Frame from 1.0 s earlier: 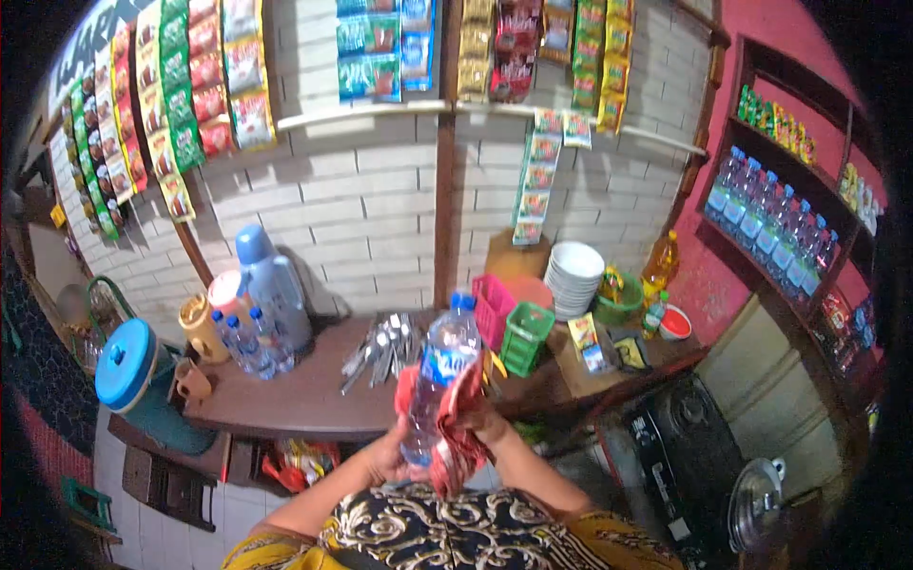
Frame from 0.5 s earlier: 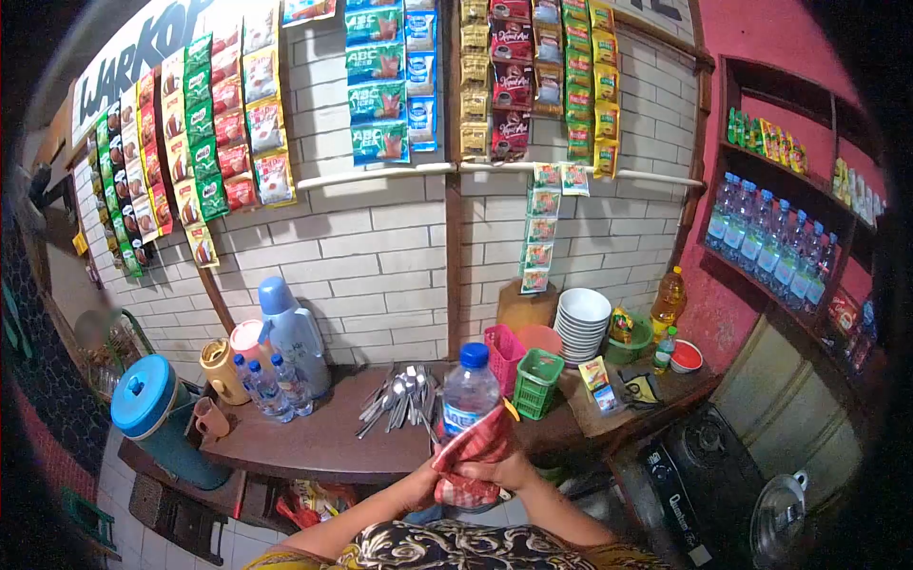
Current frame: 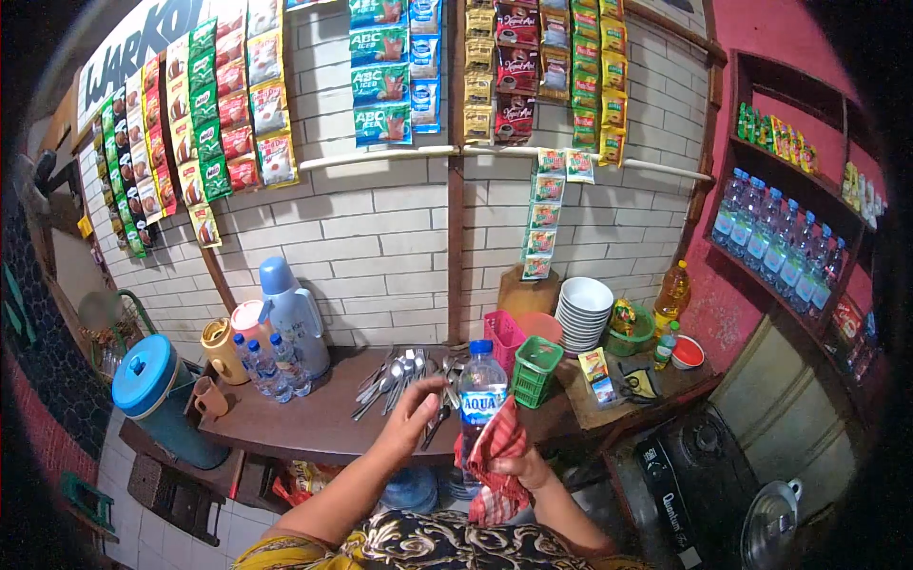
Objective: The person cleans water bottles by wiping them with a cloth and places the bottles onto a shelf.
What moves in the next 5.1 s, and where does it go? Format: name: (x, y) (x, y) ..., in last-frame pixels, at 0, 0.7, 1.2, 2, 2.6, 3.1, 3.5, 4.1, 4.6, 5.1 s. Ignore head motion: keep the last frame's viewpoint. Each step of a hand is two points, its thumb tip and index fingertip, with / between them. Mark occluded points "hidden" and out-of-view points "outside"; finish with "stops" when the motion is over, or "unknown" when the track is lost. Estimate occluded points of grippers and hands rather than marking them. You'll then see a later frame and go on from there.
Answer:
Aqua water bottle with blue cap: (481, 406) (523, 404) (536, 403) (500, 423) (525, 459) (487, 440) (464, 417) (446, 409) (456, 458) (465, 457)
red checkered cloth: (498, 463) (532, 443) (540, 461) (521, 475) (544, 494) (493, 500) (494, 470) (475, 444) (463, 419) (471, 432)
left hand: (432, 395)/(441, 383) (491, 504)/(487, 518) (488, 448)/(512, 397) (520, 442)/(510, 392) (536, 490)/(534, 428) (513, 469)/(491, 409) (487, 426)/(469, 399) (459, 407)/(454, 395) (465, 460)/(470, 446) (470, 493)/(472, 461)
right hand: (494, 468)/(485, 425) (523, 469)/(508, 430) (530, 471)/(524, 422) (517, 485)/(531, 450) (521, 461)/(527, 432) (506, 444)/(507, 420) (482, 472)/(499, 446) (458, 472)/(470, 442) (474, 410)/(475, 393) (470, 421)/(488, 389)

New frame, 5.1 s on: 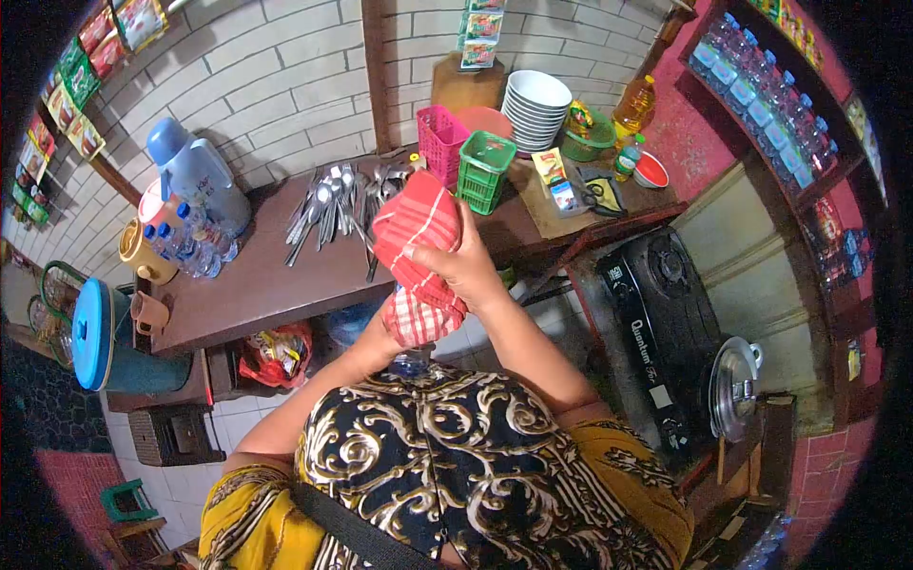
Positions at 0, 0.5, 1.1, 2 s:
Aqua water bottle with blue cap: (418, 289) (437, 288) (481, 282) (357, 273)
red checkered cloth: (419, 256) (447, 270) (484, 312) (416, 331)
left hand: (432, 338)/(427, 292) (451, 325)/(453, 297) (476, 374)/(474, 305) (380, 286)/(356, 235)
right hand: (415, 242)/(433, 195) (456, 269)/(451, 236) (483, 329)/(481, 285) (416, 301)/(398, 296)

